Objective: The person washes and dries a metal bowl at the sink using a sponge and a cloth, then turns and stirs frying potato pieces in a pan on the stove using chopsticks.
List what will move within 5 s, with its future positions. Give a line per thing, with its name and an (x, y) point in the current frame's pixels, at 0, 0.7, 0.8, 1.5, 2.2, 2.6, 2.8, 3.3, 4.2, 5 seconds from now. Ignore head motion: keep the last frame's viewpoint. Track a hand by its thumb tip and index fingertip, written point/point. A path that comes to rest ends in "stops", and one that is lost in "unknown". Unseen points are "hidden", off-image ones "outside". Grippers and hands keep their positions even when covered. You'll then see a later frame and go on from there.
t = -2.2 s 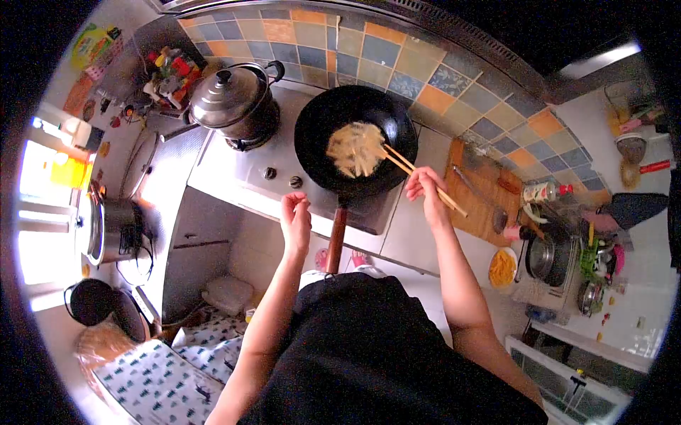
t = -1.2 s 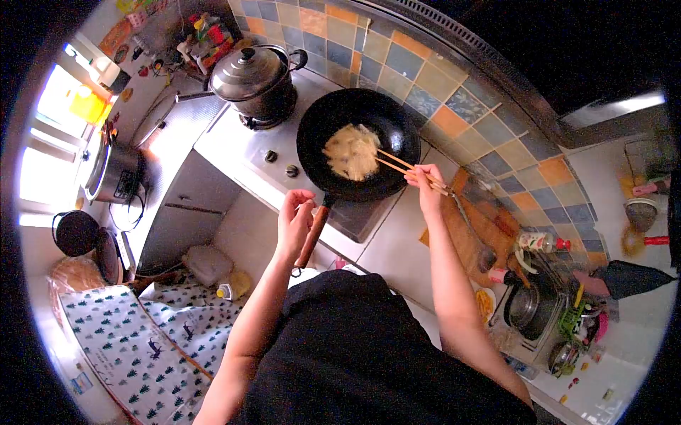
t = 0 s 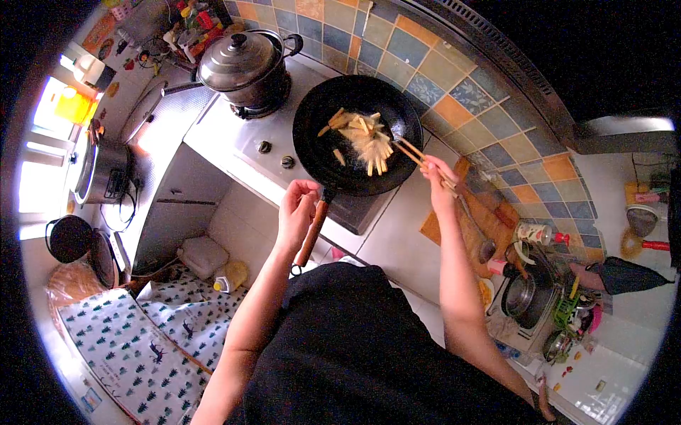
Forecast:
pair of wooden chopsticks: (428, 166) (360, 156) (372, 159) (422, 179) (385, 141) (398, 181) (409, 167) (392, 153) (403, 162) (407, 174)
batch of pale potato strips: (362, 139) (348, 134) (354, 138) (366, 143) (349, 127) (360, 148) (360, 147) (355, 144) (358, 151) (359, 133)
left hand: (313, 193)/(316, 187) (312, 194)/(315, 190) (314, 194)/(317, 190) (318, 194)/(320, 190) (314, 195)/(316, 191) (325, 197)/(327, 192) (326, 197)/(327, 192) (319, 195)/(321, 191) (321, 194)/(322, 189) (316, 197)/(318, 191)
right hand: (432, 163)/(427, 158) (369, 153)/(363, 150) (381, 158)/(375, 156) (435, 170)/(431, 175) (382, 129)/(380, 129) (402, 170)/(399, 170) (417, 164)/(413, 163) (392, 141)/(391, 143) (409, 155)/(403, 154) (408, 167)/(403, 163)

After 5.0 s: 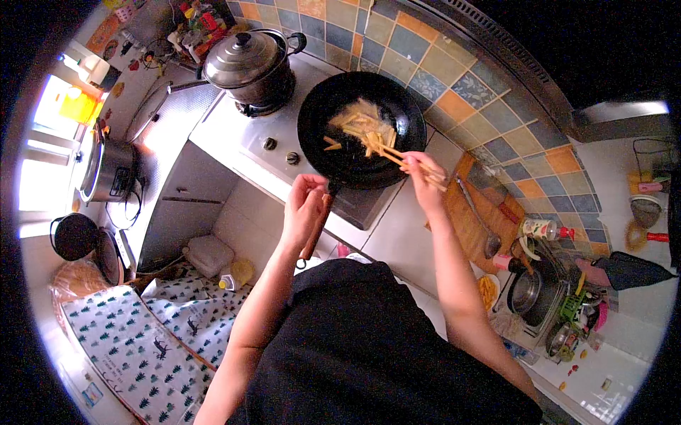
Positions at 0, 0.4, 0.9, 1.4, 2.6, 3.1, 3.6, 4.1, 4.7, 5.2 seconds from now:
pair of wooden chopsticks: (411, 166) (422, 166) (420, 166) (376, 171) (400, 149) (421, 151) (382, 155) (390, 153) (418, 167) (404, 167)
batch of pale potato strips: (363, 126) (356, 133) (360, 132) (342, 133) (359, 136) (361, 139) (356, 139) (365, 137) (362, 137) (356, 135)
left hand: (320, 189)/(322, 183) (161, 241)/(106, 198) (212, 369)/(91, 364) (272, 170)/(249, 137) (313, 173)/(303, 144) unknown
right hand: (411, 158)/(407, 155) (430, 161)/(425, 159) (427, 166)/(422, 163) (381, 171)/(376, 166) (398, 140)/(396, 141) (426, 154)/(423, 148) (390, 155)/(384, 151) (401, 155)/(396, 152) (427, 165)/(422, 164) (407, 162)/(402, 160)

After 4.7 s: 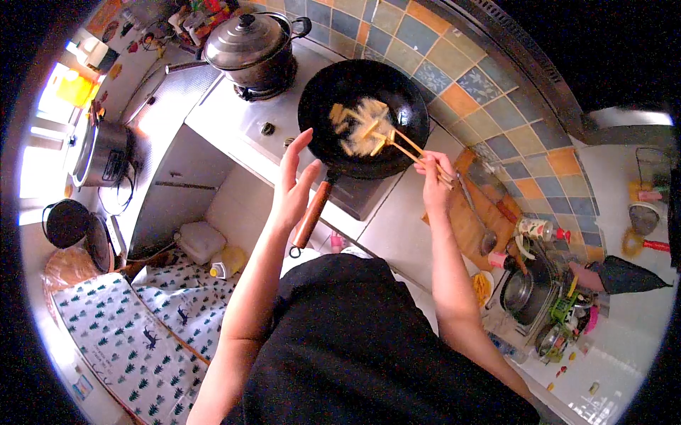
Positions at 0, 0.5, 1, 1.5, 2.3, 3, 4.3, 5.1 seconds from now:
pair of wooden chopsticks: (421, 158) (408, 157) (419, 160) (417, 160) (381, 195) (351, 186) (349, 185) (387, 180)
right hand: (430, 157)/(425, 155) (411, 152)/(406, 150) (424, 153)/(419, 151) (419, 153)/(414, 152) (390, 195)/(385, 192) (362, 196)/(359, 193) (362, 193)/(360, 190) (394, 192)/(394, 189)

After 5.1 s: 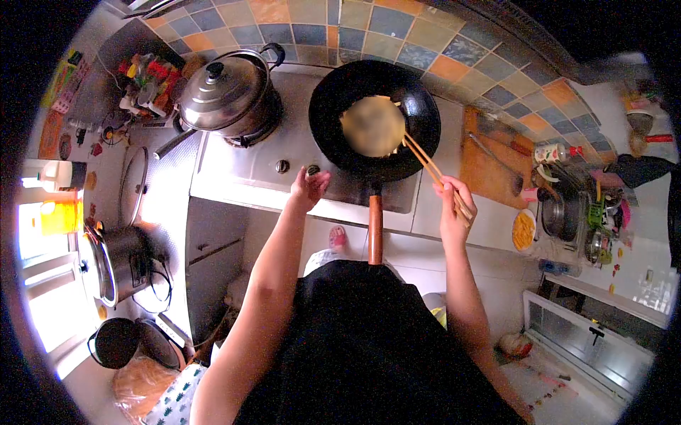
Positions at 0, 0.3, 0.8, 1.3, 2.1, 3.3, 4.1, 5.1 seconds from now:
pair of wooden chopsticks: (437, 175) (440, 163) (427, 152) (421, 147) (426, 162) (411, 124) (420, 180) (409, 159)
left hand: (304, 169)/(322, 171) (298, 174)/(310, 174) (300, 181)/(310, 178) (314, 183)/(322, 178) (319, 186)/(332, 185) (329, 181)/(338, 177) (339, 177)/(350, 175) (330, 175)/(340, 170)
right hand: (449, 184)/(445, 181) (445, 169)/(445, 163) (432, 156)/(431, 149) (423, 150)/(420, 145) (426, 163)/(422, 155) (409, 126)/(405, 119) (427, 181)/(422, 175) (414, 163)/(411, 157)

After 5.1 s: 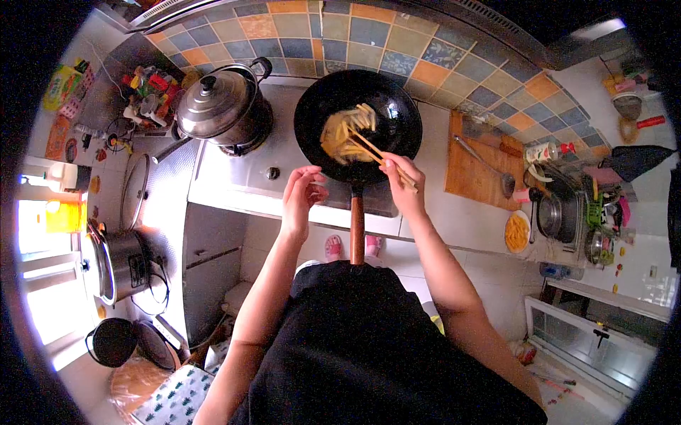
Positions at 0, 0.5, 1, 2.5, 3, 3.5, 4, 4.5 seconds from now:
pair of wooden chopsticks: (383, 158) (385, 173) (408, 171) (418, 172) (433, 183) (459, 204) (554, 278) (547, 268)
batch of pale potato strips: (348, 134) (362, 130) stops
left hand: (306, 175)/(316, 171) (311, 172)/(321, 169) (322, 175)/(332, 172) (316, 176)/(326, 173) (342, 171)/(352, 172) (429, 200)/(432, 199) (543, 280)/(539, 275) (540, 273)/(539, 268)
right hand: (388, 162)/(385, 156) (384, 172)/(382, 165) (412, 175)/(412, 170) (427, 172)/(422, 167) (459, 194)/(450, 188) (474, 213)/(467, 203) (543, 288)/(549, 285) (537, 278)/(540, 273)

